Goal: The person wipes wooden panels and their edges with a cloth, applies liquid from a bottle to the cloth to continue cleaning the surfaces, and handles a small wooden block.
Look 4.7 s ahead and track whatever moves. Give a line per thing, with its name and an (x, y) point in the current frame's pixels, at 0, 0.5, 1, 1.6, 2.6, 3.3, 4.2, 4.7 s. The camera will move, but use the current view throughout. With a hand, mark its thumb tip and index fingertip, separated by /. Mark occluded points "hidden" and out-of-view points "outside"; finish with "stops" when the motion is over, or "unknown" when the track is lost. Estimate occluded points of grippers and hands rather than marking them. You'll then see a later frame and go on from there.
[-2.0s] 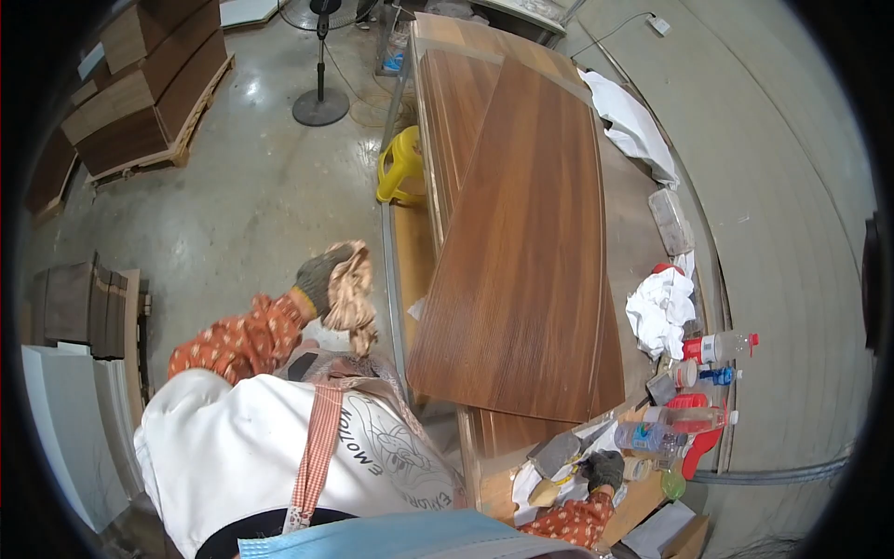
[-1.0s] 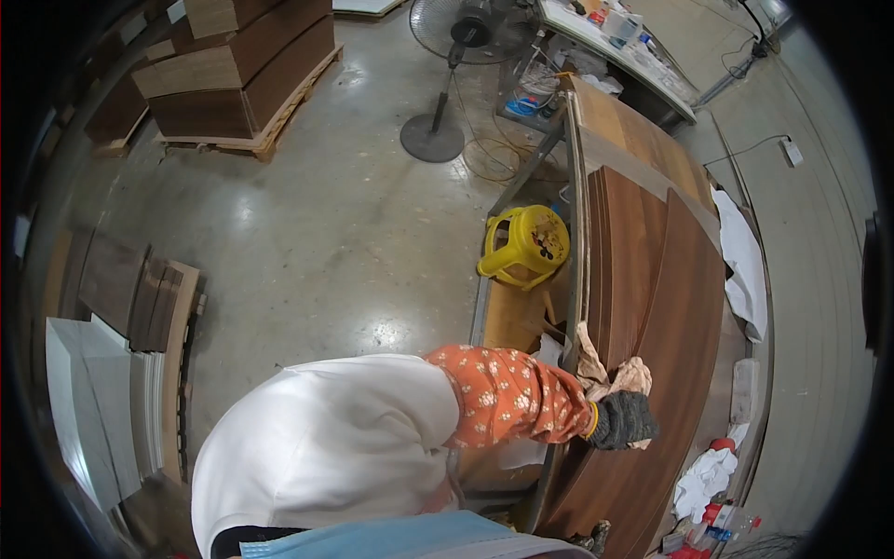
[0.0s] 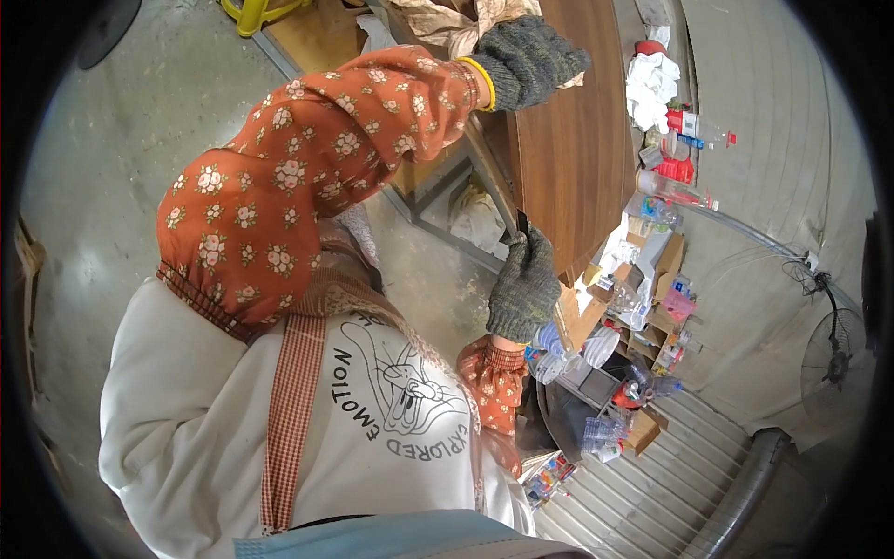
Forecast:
peach cleaning cloth: (472, 21) (447, 26) (442, 32) (567, 71) (568, 74) hidden hidden hidden

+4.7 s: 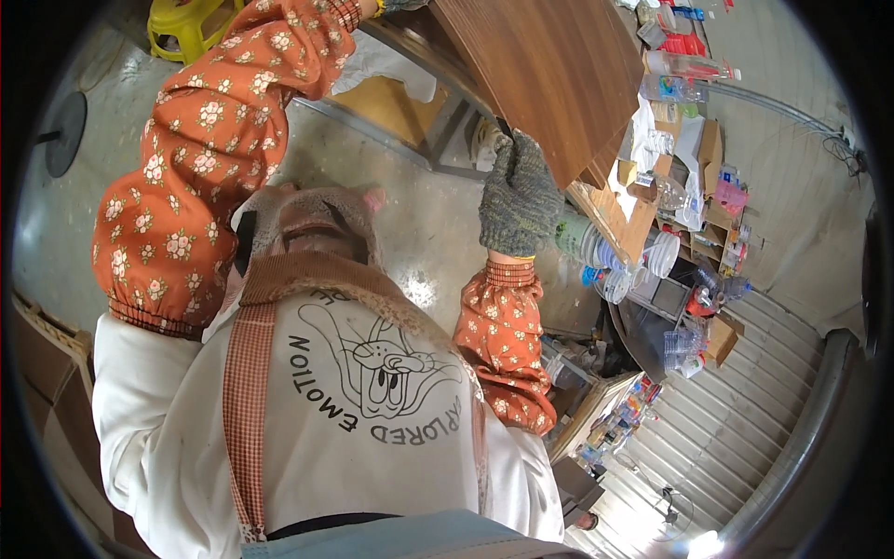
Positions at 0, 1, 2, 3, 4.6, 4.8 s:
peach cleaning cloth: hidden outside outside (483, 248) (453, 187) (450, 184)
small dark scraper blade: (503, 129) (499, 120) hidden (567, 110) (506, 125) (502, 129)
left hand: outside outside outside (498, 233)/(492, 222) (546, 167)/(521, 160) (541, 173)/(523, 153)
right hand: (506, 143)/(519, 135) (498, 134)/(511, 126) (498, 149)/(509, 141) (562, 120)/(566, 119) (520, 161)/(500, 115) (522, 165)/(505, 122)

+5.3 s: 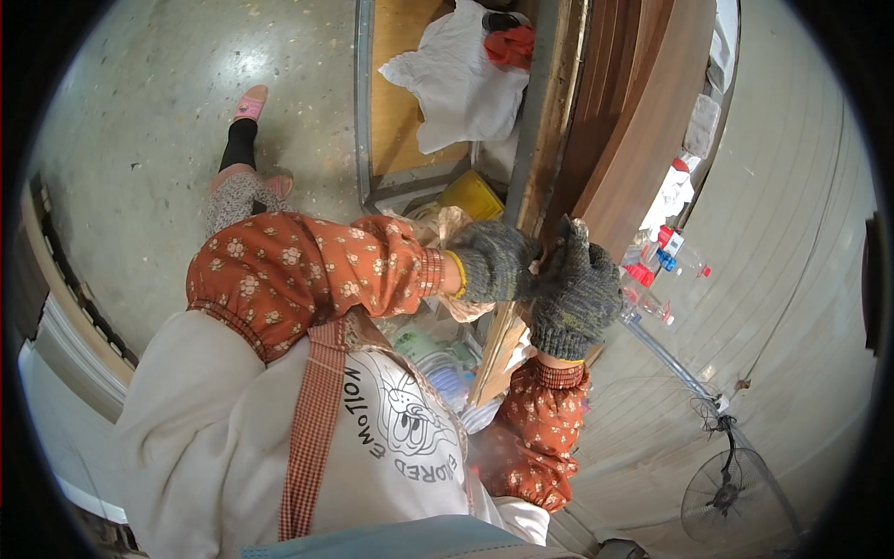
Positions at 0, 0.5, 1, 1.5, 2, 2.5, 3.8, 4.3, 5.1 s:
peach cleaning cloth: (443, 229) (449, 228) (448, 227) (452, 227) (453, 226) (453, 225) (536, 208) (520, 213) (673, 174)
small dark scraper blade: (564, 228) (570, 233) (568, 229) (569, 233) (566, 233) (567, 232) hidden hidden (585, 257)
left hand: (534, 281)/(526, 267) (533, 281)/(531, 268) (521, 279)/(527, 264) (529, 281)/(529, 266) (547, 282)/(524, 271) (549, 286)/(521, 272) (567, 256)/(576, 228) (503, 272)/(510, 257) (687, 170)/(713, 153)
right hand: (554, 256)/(567, 224) (568, 256)/(575, 230) (569, 249)/(577, 224) (571, 255)/(577, 231) (569, 256)/(573, 233) (565, 255)/(573, 230) (590, 264)/(595, 252) (590, 262)/(592, 249) (583, 272)/(589, 267)

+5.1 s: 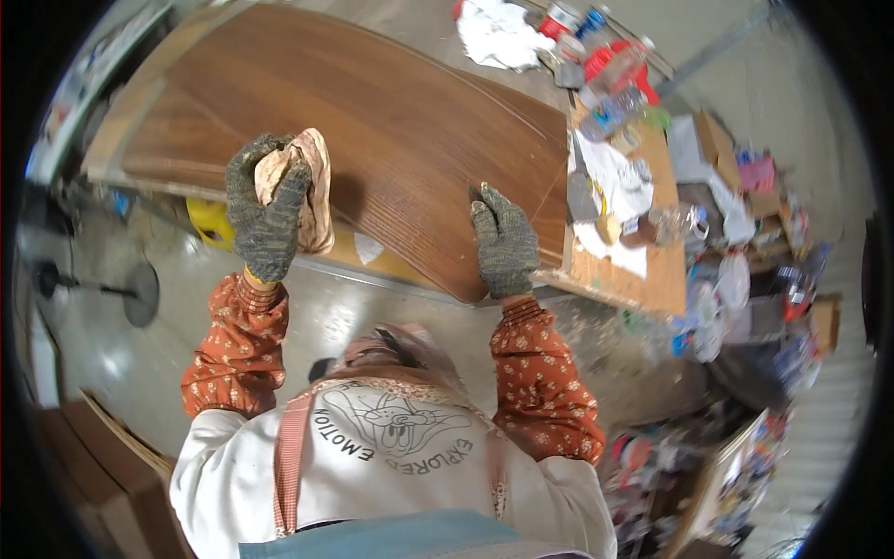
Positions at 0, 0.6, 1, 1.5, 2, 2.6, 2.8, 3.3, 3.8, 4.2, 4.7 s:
peach cleaning cloth: (304, 186) (313, 170) (316, 175) (312, 173) (291, 187) (290, 190) (307, 190) (354, 239) (338, 266) (356, 275) (372, 263)
brown wooden panel with a rounded corner: (356, 147) (376, 131) (402, 124) (401, 104) (343, 105) stops
small dark scraper blade: (475, 194) (538, 188) (615, 162) stops
clear white-capped bottle of yellowish liquid: hidden hidden (632, 102) (632, 102) (629, 125) (543, 120) (513, 171) (431, 166) (384, 245) (399, 258) (426, 255)
left hand: (298, 170)/(272, 147) (380, 189)/(372, 154) (365, 184)/(343, 148) (364, 179)/(351, 159) (356, 178)/(343, 163) (361, 169)/(346, 161) (375, 174)/(366, 172) (317, 221)/(327, 194) (324, 244)/(308, 232) (340, 259)/(336, 247) (363, 261)/(363, 237)
right hand: (479, 209)/(486, 192) (497, 202)/(505, 185) (584, 161)/(591, 157) (638, 93)/(647, 85) (633, 83)/(641, 82) (559, 82)/(563, 47) (514, 133)/(531, 91) (428, 193)/(428, 129) (399, 271)/(369, 205) (416, 287)/(374, 231) (428, 287)/(408, 227)

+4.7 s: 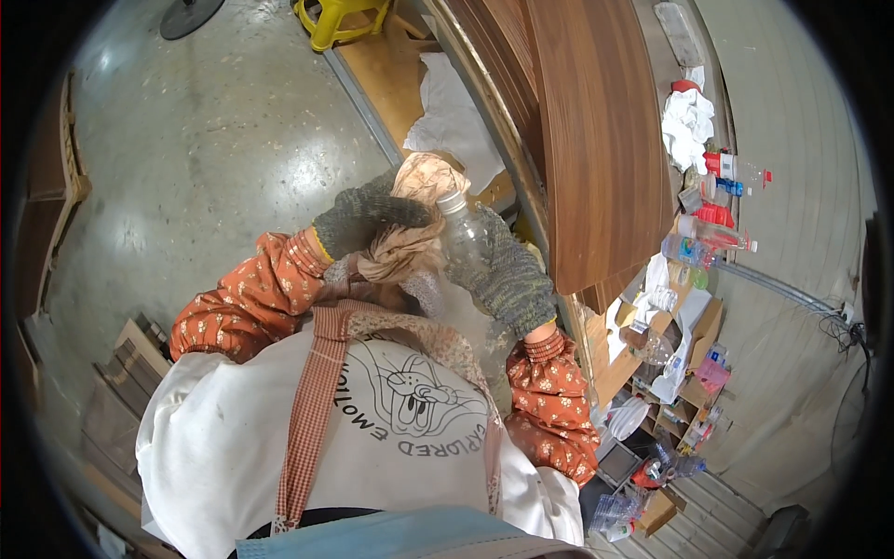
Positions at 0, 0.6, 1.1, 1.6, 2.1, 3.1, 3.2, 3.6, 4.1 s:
peach cleaning cloth: (419, 203) (435, 210) (485, 183) (529, 209) (522, 201) (507, 284) (491, 225) (532, 154) (522, 228)
brown wooden panel with a rounded corner: (601, 105) (601, 105) (601, 105) (601, 105) (601, 105) (601, 105) (601, 105) (601, 105) (627, 192)
clear white-capped bottle of yellowish liquid: (471, 247) (471, 260) (572, 256) (639, 215) (612, 239) (626, 227) (619, 231) (628, 231) (698, 240)
left hand: (417, 198)/(431, 169) (426, 237)/(439, 187) (486, 194)/(483, 142) (517, 234)/(526, 206) (512, 227)/(514, 199) (466, 260)/(511, 254) (429, 224)/(493, 205) (507, 177)/(546, 147) (509, 245)/(509, 196)
right hand: (444, 271)/(477, 205) (456, 278)/(480, 227) (554, 260)/(577, 222) (615, 205)/(635, 189) (599, 232)/(618, 210) (604, 213)/(626, 199) (599, 214)/(626, 201) (596, 212)/(624, 203) (682, 222)/(693, 224)

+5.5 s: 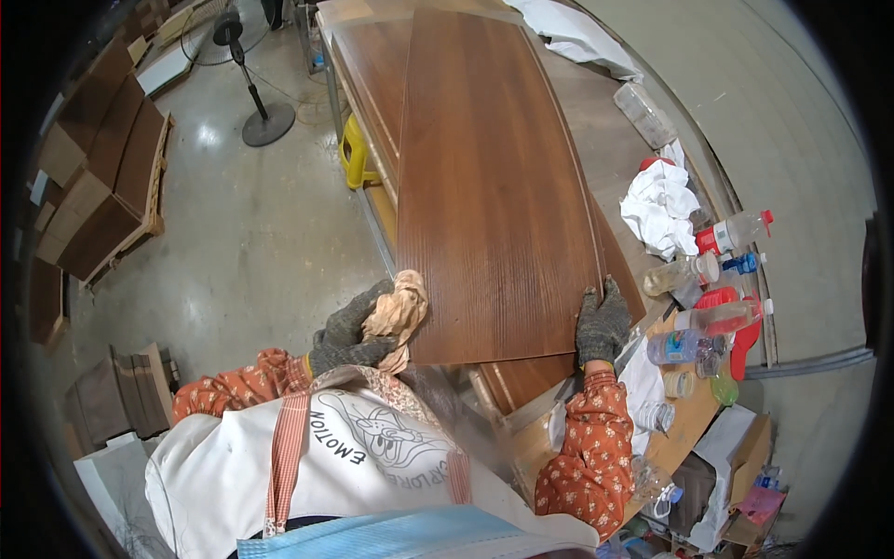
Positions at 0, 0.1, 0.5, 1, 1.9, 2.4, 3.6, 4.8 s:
peach cleaning cloth: (398, 314) (384, 311) (319, 213) (285, 282) (518, 251) (342, 237) (505, 396) (401, 323)
brown wooden panel with a rounded corner: (492, 182) (479, 177) (437, 173) (418, 171) (385, 164) (385, 164) (405, 195) (371, 199)
left hand: (392, 343)/(387, 286) (379, 338)/(371, 283) (312, 246)/(306, 205) (278, 313)/(283, 262) (328, 355)/(343, 337) (297, 329)/(308, 319) (354, 323)/(371, 312) (306, 283)/(320, 283)
right hand: (585, 292)/(609, 280) (579, 295)/(602, 286) (518, 280)/(548, 271) (495, 267)/(523, 258) (502, 246)/(554, 200) (309, 243)/(297, 218) (505, 390)/(538, 370) (392, 360)/(393, 320)

